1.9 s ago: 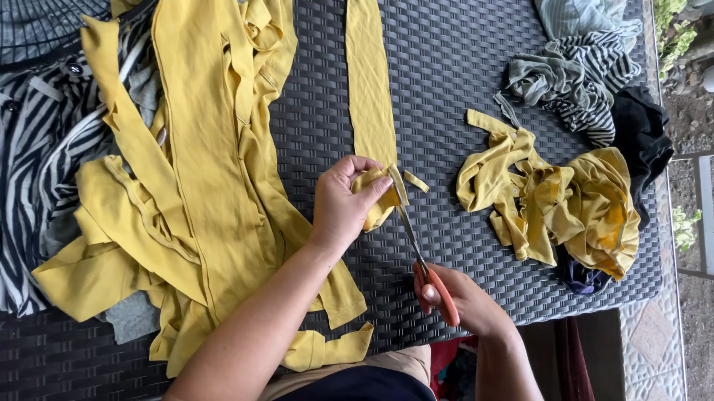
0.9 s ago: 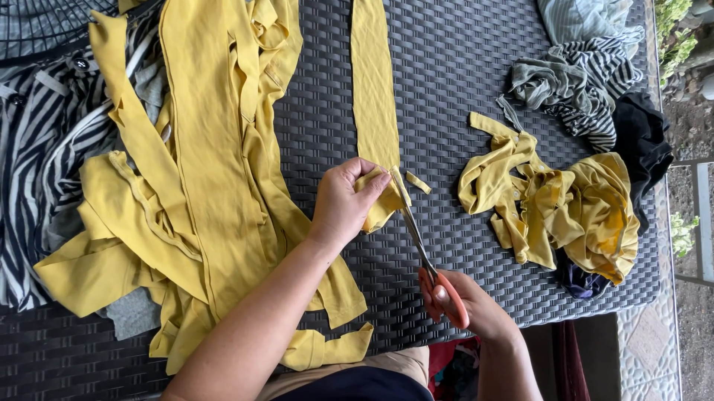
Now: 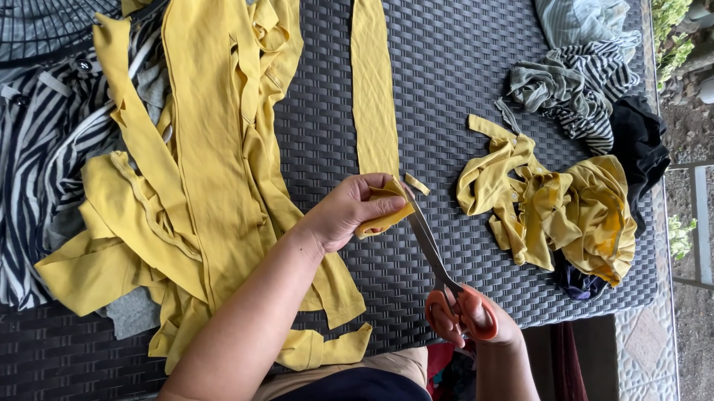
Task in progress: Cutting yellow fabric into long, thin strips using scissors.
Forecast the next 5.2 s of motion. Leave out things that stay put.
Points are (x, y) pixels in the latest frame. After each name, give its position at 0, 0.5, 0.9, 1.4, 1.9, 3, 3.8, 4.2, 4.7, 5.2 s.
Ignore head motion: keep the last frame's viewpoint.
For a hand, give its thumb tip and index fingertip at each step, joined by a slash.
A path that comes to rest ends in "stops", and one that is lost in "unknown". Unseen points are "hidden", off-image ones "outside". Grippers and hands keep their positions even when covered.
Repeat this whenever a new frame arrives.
orange-handled scissors: (442, 276) (436, 279) (435, 277) (433, 274) (467, 201) (375, 203) (371, 321) (303, 359) (507, 255) (583, 250)
long yellow fabric strip: (375, 110) (375, 114) (374, 117) (373, 124) (372, 130) (366, 131) (330, 196) (285, 176) (293, 149) (293, 149)
small yellow hem offcut: hidden hidden hidden hidden (413, 217) hidden (453, 173) stops
left hand: (399, 201)/(406, 201) (402, 210)/(409, 205) (405, 215)/(414, 211) (410, 226)/(416, 225) (414, 240)/(420, 231) (337, 190)/(337, 152) (383, 137)/(392, 93) (298, 64)/(271, 10) (410, 201)/(402, 169) (498, 230)/(506, 200)
right hand: (481, 302)/(451, 327) (469, 310)/(443, 327) (462, 308)/(441, 322) (455, 297)/(439, 318) (433, 227)/(427, 214) (370, 222)/(381, 203) (353, 308)/(359, 294) (307, 356)/(314, 339) (462, 262)/(454, 257) (537, 251)/(548, 253)

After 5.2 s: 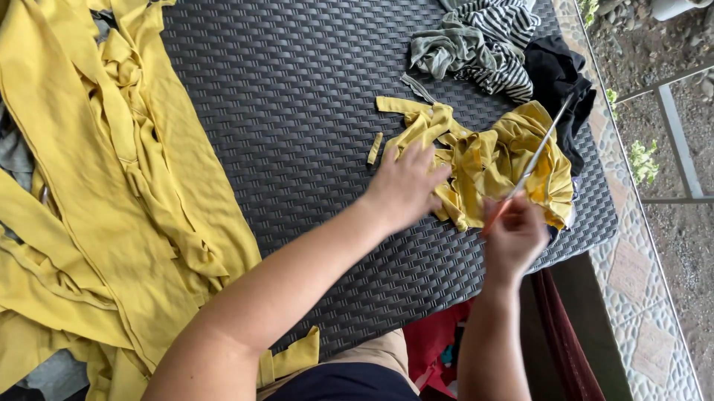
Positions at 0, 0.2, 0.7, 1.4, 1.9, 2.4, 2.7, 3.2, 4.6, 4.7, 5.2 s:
orange-handled scissors: (519, 187) (569, 174) (635, 102) (419, 137) (352, 260) (379, 294) stops
yellow fabric sleeve: (533, 156) (533, 156) (392, 128) (309, 140) (284, 143) (301, 141) (305, 148) (304, 245) (334, 241) (324, 248) (307, 240)
small yellow hem offcut: (375, 148) (375, 148) (375, 148) (375, 148) (375, 148) (375, 148) (375, 148) (375, 148) (375, 148) (375, 148) (424, 176)
crumpled yellow buttoned shirt remnant: (446, 156) (446, 156) (446, 156) (446, 156) (446, 156) (446, 156) (446, 156) (446, 156) (446, 156) (446, 156) (479, 138)
left hand: (441, 191)/(443, 158) (438, 230)/(446, 184) (386, 157)/(396, 136) (225, 108)/(198, 93) (141, 161)/(143, 158) (248, 156)/(219, 130) (195, 180)/(191, 184) (69, 252)/(68, 244) (169, 255)/(158, 261) (177, 242)/(170, 239) (242, 217)/(225, 223)
right hand: (488, 201)/(501, 200) (529, 187)/(579, 191) (541, 112)/(523, 101) (406, 155)/(424, 153) (378, 279)/(374, 248) (421, 148)/(437, 156) (428, 148)/(440, 162) (469, 167)/(471, 165) (501, 196)/(508, 195) (486, 163)/(496, 161) (412, 117)/(419, 86)

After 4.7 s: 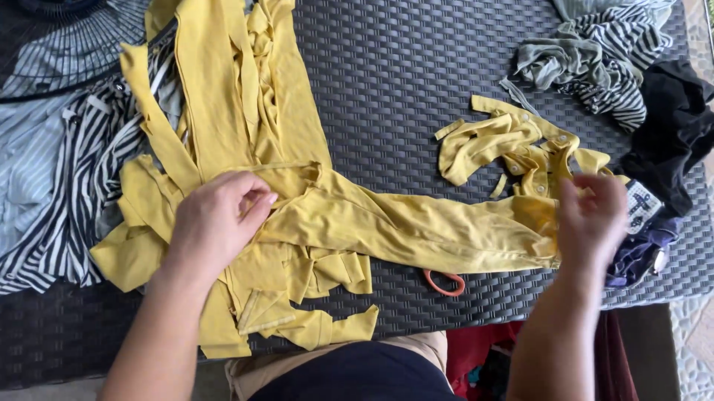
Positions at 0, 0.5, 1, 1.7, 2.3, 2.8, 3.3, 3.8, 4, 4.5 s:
yellow fabric sleeve: (396, 228) (372, 227) (375, 232) (391, 238) (413, 235) (454, 71) (393, 139) (403, 143) (396, 140) (403, 151)
small yellow hem offcut: (448, 129) (493, 188) (500, 199) stops
crumpled yellow buttoned shirt remnant: (524, 150) (561, 156) (553, 166) stops
left hand: (272, 199)/(266, 196) (321, 192)/(305, 195) (308, 189)/(300, 201) (259, 162)/(266, 148) (308, 141)/(307, 140) outside (309, 44)/(300, 45) outside outside (381, 79)/(358, 29)
right hand: (564, 182)/(576, 181) (490, 129)/(502, 101) (562, 233)/(570, 238) (632, 225)/(620, 215) (628, 187)/(627, 183) (615, 194)/(600, 211) (459, 273)/(456, 265) (457, 268)/(460, 259) (456, 268)/(461, 259) (463, 269)/(463, 260)

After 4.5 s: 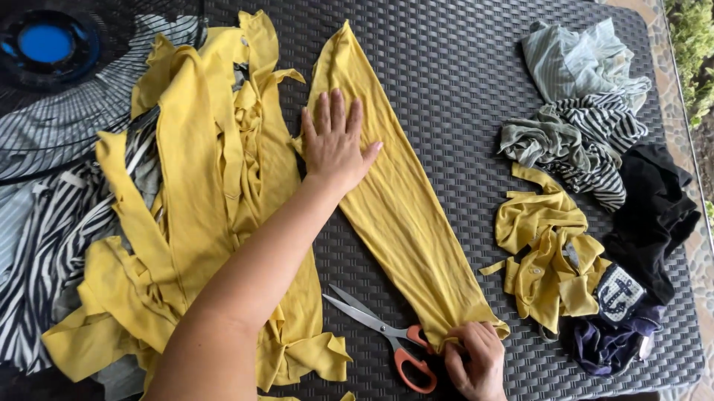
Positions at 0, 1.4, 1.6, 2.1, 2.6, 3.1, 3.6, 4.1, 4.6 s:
orange-handled scissors: (389, 332) (389, 332) (389, 332) (389, 332) (395, 335) (552, 375) (499, 294) (454, 301) (448, 315)
yellow fabric sleeve: (396, 206) (391, 199) (387, 191) (366, 171) (366, 171) (363, 181) (364, 179) (360, 200) (371, 185)
left hand: (376, 141)/(356, 93) (397, 94)/(364, 56) (396, 66)/(368, 30) (433, 207)/(424, 157) (396, 296)/(401, 246) (381, 357)/(388, 321) (405, 239)/(400, 214) (392, 188)/(339, 117) (421, 144)/(387, 96)
right hand: (452, 344)/(452, 336) (450, 346)/(453, 333) (420, 334)/(426, 318) (471, 300)/(472, 288) (421, 374)/(434, 346) outside/(522, 376) (489, 328)/(449, 304) (435, 345)/(412, 303) (436, 360)/(408, 318)

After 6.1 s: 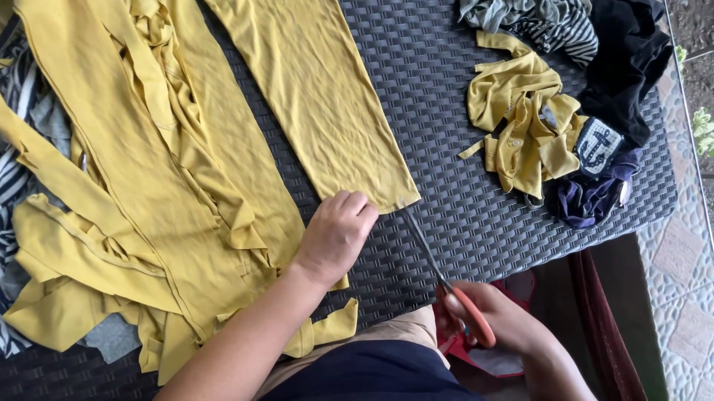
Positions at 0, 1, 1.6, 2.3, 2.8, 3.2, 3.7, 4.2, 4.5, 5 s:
orange-handled scissors: (442, 283) (445, 290) (441, 296) (459, 276) (431, 287) (416, 267) (415, 272) (416, 265) (416, 267) (412, 261)
left hand: (374, 215)/(371, 213) (383, 218)/(378, 215) (384, 214)/(382, 212) (372, 223)/(375, 223) (377, 220)/(370, 222) (377, 226)/(380, 224) (378, 226)/(382, 222) (382, 225)/(384, 219) stops
right hand: (448, 297)/(445, 317) (454, 303)/(454, 331) (449, 312)/(447, 336) (479, 287)/(450, 311) (441, 301)/(432, 323) (421, 279)/(423, 303) (413, 285)/(420, 306) (416, 277)/(420, 296) (416, 280)/(419, 300) (412, 275)/(417, 296)

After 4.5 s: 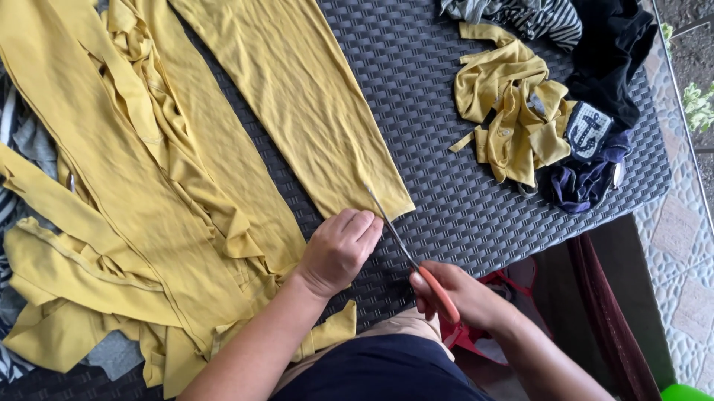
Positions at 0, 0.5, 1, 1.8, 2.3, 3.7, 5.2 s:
orange-handled scissors: (412, 263) (407, 258) (401, 247) (396, 233) (385, 218) (374, 186) (337, 118)
yellow fabric sleeve: (295, 89) (298, 92) (301, 94) (300, 87) (295, 86) (290, 67) (286, 61)
left hand: (374, 228)/(376, 220) (374, 226)/(377, 216) (374, 223)/(376, 214) (376, 241)/(378, 224) stops
right hand: (413, 276)/(417, 296) (409, 272)/(415, 292) (402, 260)/(408, 281) (398, 247)/(408, 272) (390, 235)/(392, 261) (373, 196)/(381, 229) (332, 127)/(346, 162)

